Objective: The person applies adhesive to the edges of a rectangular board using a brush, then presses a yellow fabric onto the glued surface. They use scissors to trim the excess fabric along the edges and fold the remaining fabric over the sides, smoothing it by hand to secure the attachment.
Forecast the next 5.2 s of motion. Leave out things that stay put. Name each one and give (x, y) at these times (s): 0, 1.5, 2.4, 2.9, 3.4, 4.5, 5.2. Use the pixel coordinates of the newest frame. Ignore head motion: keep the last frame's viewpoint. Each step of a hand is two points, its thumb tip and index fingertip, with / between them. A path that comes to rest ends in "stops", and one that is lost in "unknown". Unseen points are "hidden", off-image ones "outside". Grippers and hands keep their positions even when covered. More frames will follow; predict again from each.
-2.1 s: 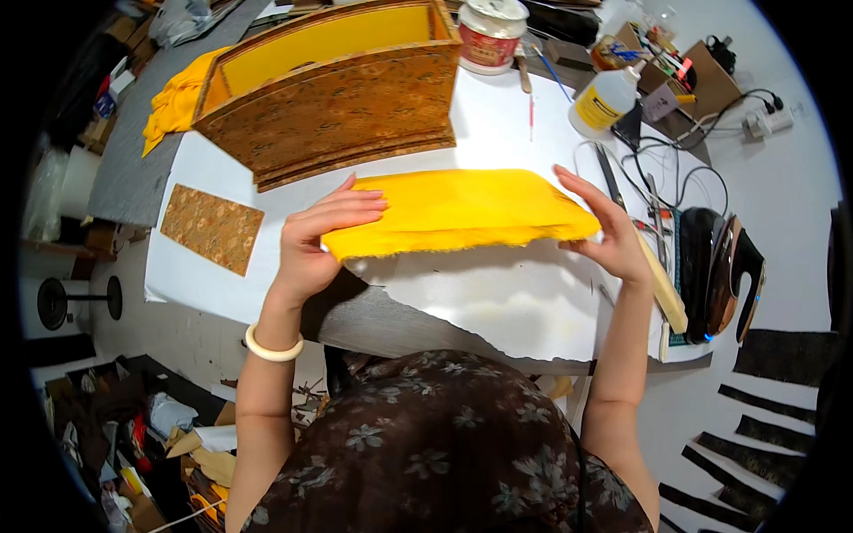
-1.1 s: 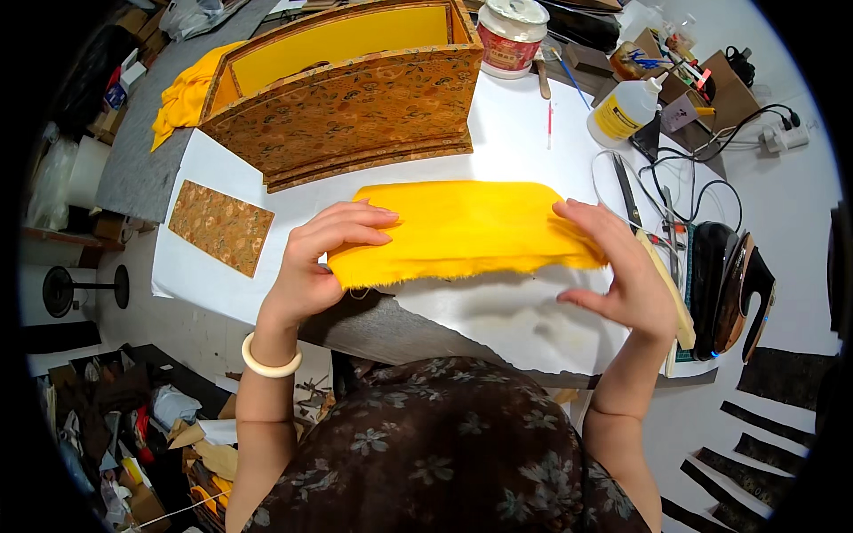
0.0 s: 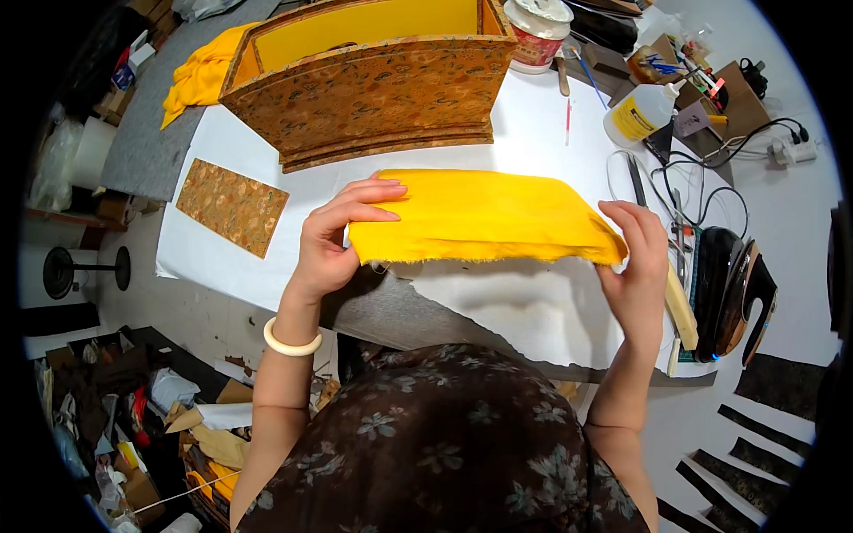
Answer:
board covered in yellow fabric: (482, 217) (487, 264) (510, 288) (508, 276) (489, 262) (571, 135) (529, 83)
large black scissors: (637, 189) (637, 189) (637, 189) (637, 189) (637, 189) (637, 189) (661, 237)
left hand: (376, 231)/(396, 220) (368, 220)/(373, 190) (392, 264)/(392, 238) (376, 251)/(379, 218) (354, 230)/(354, 201) (508, 264)/(492, 174) (429, 171)/(418, 90)
right hand: (604, 251)/(604, 214) (634, 240)/(650, 218) (624, 247)/(636, 249) (653, 412)/(668, 394) (703, 261)/(710, 258) (541, 319)/(565, 267) (651, 277)/(668, 265)

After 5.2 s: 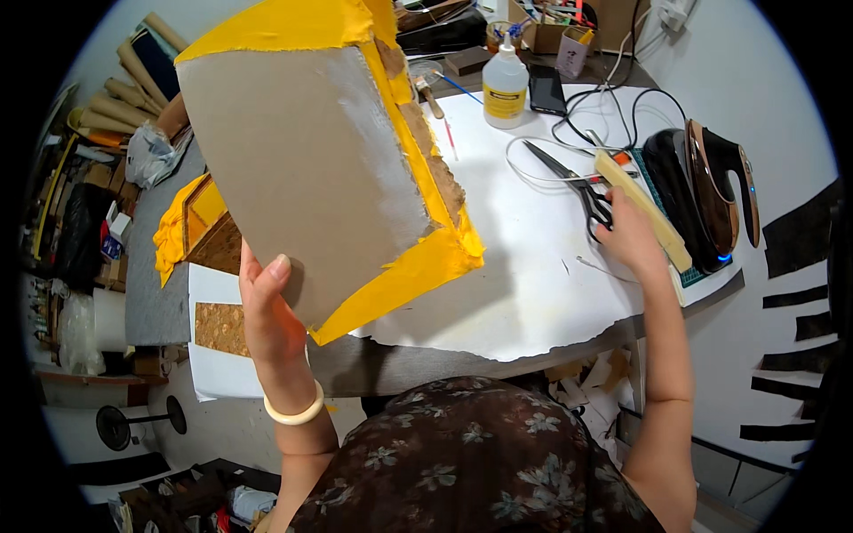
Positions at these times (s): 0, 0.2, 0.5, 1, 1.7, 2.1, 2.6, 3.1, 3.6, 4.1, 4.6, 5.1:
board covered in yellow fabric: (331, 160) (293, 160) (245, 168) (244, 165) (230, 167) (235, 163) (233, 164) (230, 163) (289, 156) (297, 159) (310, 163) (347, 176)
large black scissors: (577, 185) (607, 194) (605, 220) (469, 278) (445, 263) (447, 243) (447, 244) (448, 248) (465, 238) (468, 238) (475, 243) (489, 238)
long pale wooden strip: (645, 209) (625, 179) (645, 209) stops
left hand: (280, 263)/(276, 208) (233, 259)/(252, 220) (197, 270)/(210, 229) (196, 271)/(211, 223) (187, 256)/(200, 220) (198, 259)/(210, 218) (194, 264)/(211, 228) (194, 265)/(207, 224) (245, 266)/(247, 208) (256, 267)/(256, 209) (269, 275)/(268, 214) (308, 286)/(295, 216)
right hand: (600, 226)/(612, 205) (635, 235)/(644, 206) (647, 283)/(649, 248) (486, 348)/(469, 318) (472, 353)/(457, 291) (472, 337)/(454, 287) (466, 333)/(455, 292) (468, 335)/(458, 296) (482, 335)/(461, 289) (473, 327)/(462, 288) (480, 325)/(465, 288) (492, 309)/(475, 281)

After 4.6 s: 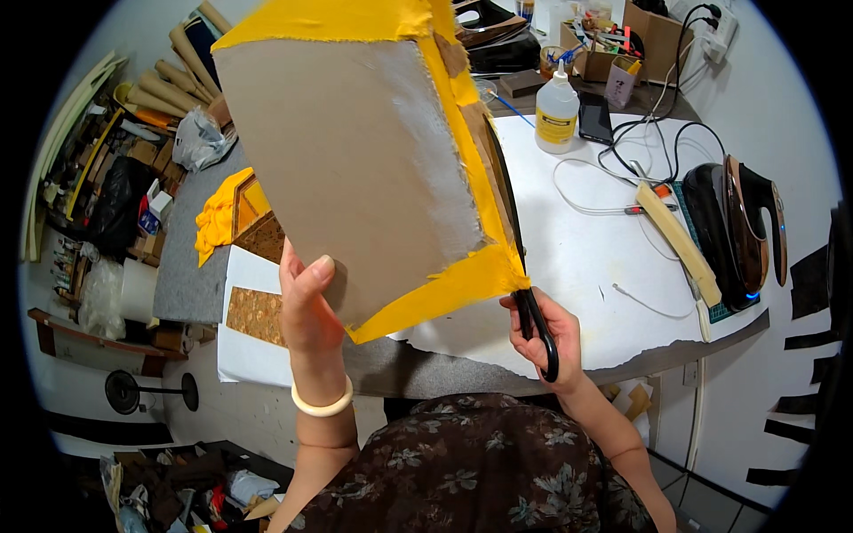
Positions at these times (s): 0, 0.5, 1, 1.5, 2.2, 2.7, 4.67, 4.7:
board covered in yellow fabric: (373, 167) (407, 182) (410, 183) (439, 191) (450, 207) (457, 217) (327, 238) (328, 238)
large black scissors: (520, 260) (534, 256) (534, 244) (554, 216) (565, 199) (573, 183) (487, 273) (491, 273)
left hand: (324, 266)/(325, 209) (362, 281)/(352, 214) (365, 284)/(354, 218) (392, 305)/(374, 226) (402, 316)/(385, 237) (417, 324)/(387, 237) (262, 327)/(260, 255) (263, 327)/(260, 255)
right hand: (517, 338)/(506, 302) (530, 323)/(516, 296) (529, 321)/(516, 291) (545, 295)/(531, 267) (556, 291)/(544, 250) (562, 264)/(554, 234) (524, 339)/(495, 338) (526, 337)/(497, 336)

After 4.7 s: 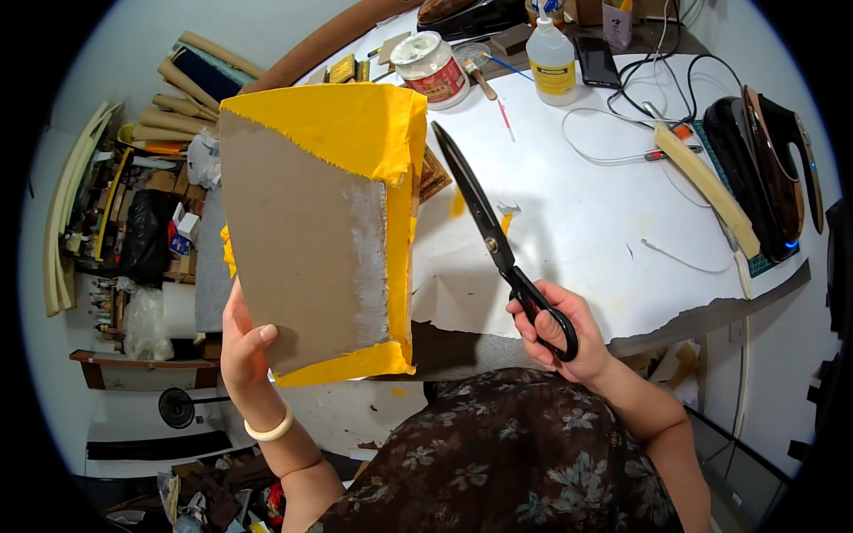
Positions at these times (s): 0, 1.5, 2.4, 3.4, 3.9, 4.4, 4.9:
board covered in yellow fabric: (327, 233) (456, 234) (442, 254) (470, 204) (483, 236) (485, 245) (470, 293)
large black scissors: (497, 244) (606, 205) (606, 205) (606, 205) (606, 205) (606, 205) (606, 182)
left hand: (271, 330)/(268, 260) (364, 283)/(387, 208) (357, 242)/(394, 233) (341, 231)/(340, 185) (390, 226)/(385, 201) (377, 233)/(388, 215) (377, 271)/(388, 259)
right hand: (540, 312)/(513, 311) (675, 304)/(676, 253) (572, 170)/(550, 135) (602, 274)/(600, 219) (613, 273)/(607, 224) (621, 274)/(613, 232) (638, 230)/(650, 208)

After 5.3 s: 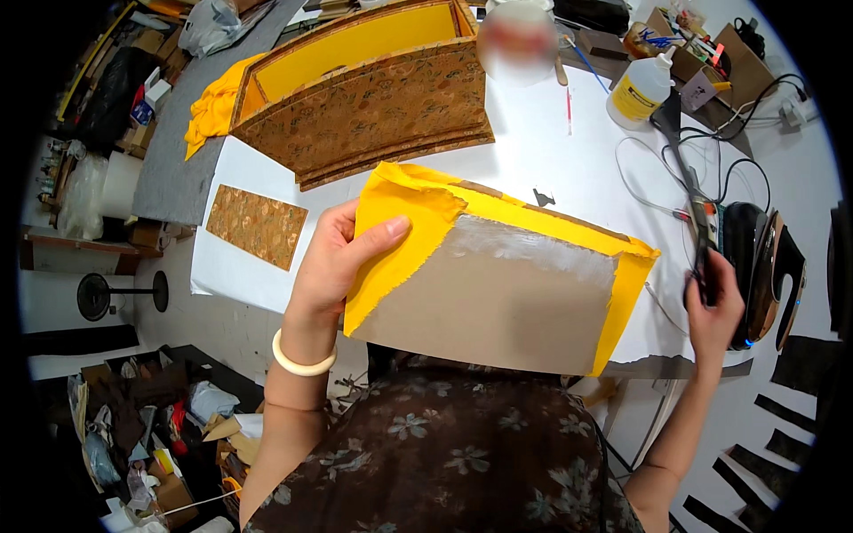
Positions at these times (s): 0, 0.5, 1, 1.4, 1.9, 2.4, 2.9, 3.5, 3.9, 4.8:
board covered in yellow fabric: (490, 273) (502, 289) (508, 298) (505, 300) (503, 300) (501, 298) (504, 302) (501, 302) (500, 302) (329, 235)
large black scissors: (696, 213) (613, 278) (598, 277) (597, 275) (596, 276) (599, 276) (585, 279) (583, 280) (589, 282) (704, 213)
left hand: (402, 221)/(417, 209) (426, 234)/(439, 218) (439, 241)/(450, 225) (436, 242)/(448, 229) (433, 245)/(446, 226) (431, 250)/(444, 227) (447, 255)/(461, 231) (443, 256)/(459, 232) (447, 256)/(461, 232) (414, 162)/(415, 106)
right hand: (691, 283)/(706, 255) (644, 354)/(666, 293) (641, 345)/(655, 286) (641, 343)/(653, 286) (645, 343)/(655, 285) (651, 346)/(660, 289) (636, 352)/(651, 289) (638, 353)/(651, 292) (647, 349)/(655, 298) (725, 317)/(737, 233)

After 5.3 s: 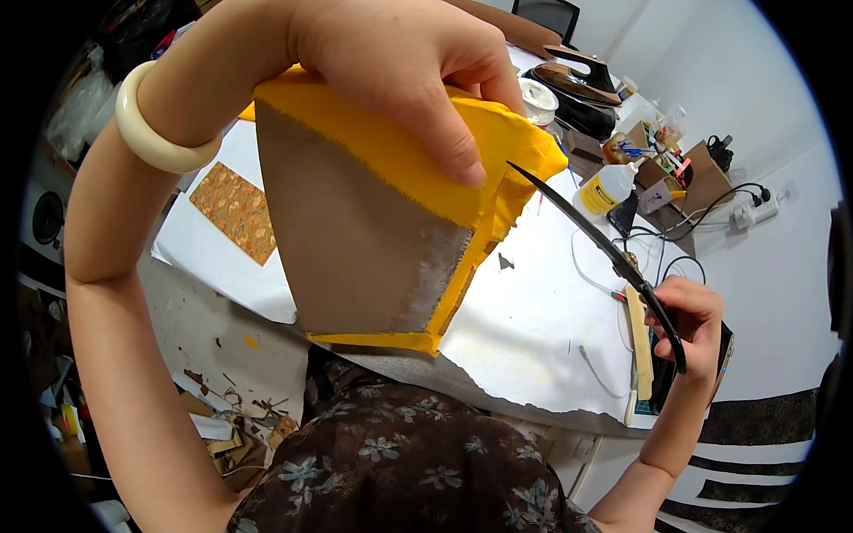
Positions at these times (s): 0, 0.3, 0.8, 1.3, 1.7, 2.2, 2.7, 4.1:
board covered in yellow fabric: (386, 217) (382, 218) (379, 220) (381, 230) (377, 233) (369, 223) (401, 213) (466, 141)
large black scissors: (624, 266) (620, 268) (619, 271) (615, 278) (612, 280) (630, 276) (698, 397) (634, 277)
small yellow and brown fabric offcut: hidden hidden hidden hidden hidden (520, 190) (497, 293) (497, 293)
left hand: (501, 182)/(494, 182) (492, 194)/(495, 185) (493, 186)/(494, 191) (483, 217)/(476, 191) (476, 221)/(473, 197) (447, 183)/(444, 170) (406, 132)/(413, 111) (339, 155)/(352, 117)
right hand: (653, 355)/(649, 295) (657, 352)/(644, 299) (648, 355)/(645, 299) (648, 356)/(640, 304) (641, 353)/(636, 303) (649, 353)/(644, 307) (671, 462)/(692, 425) (571, 318)/(600, 305)

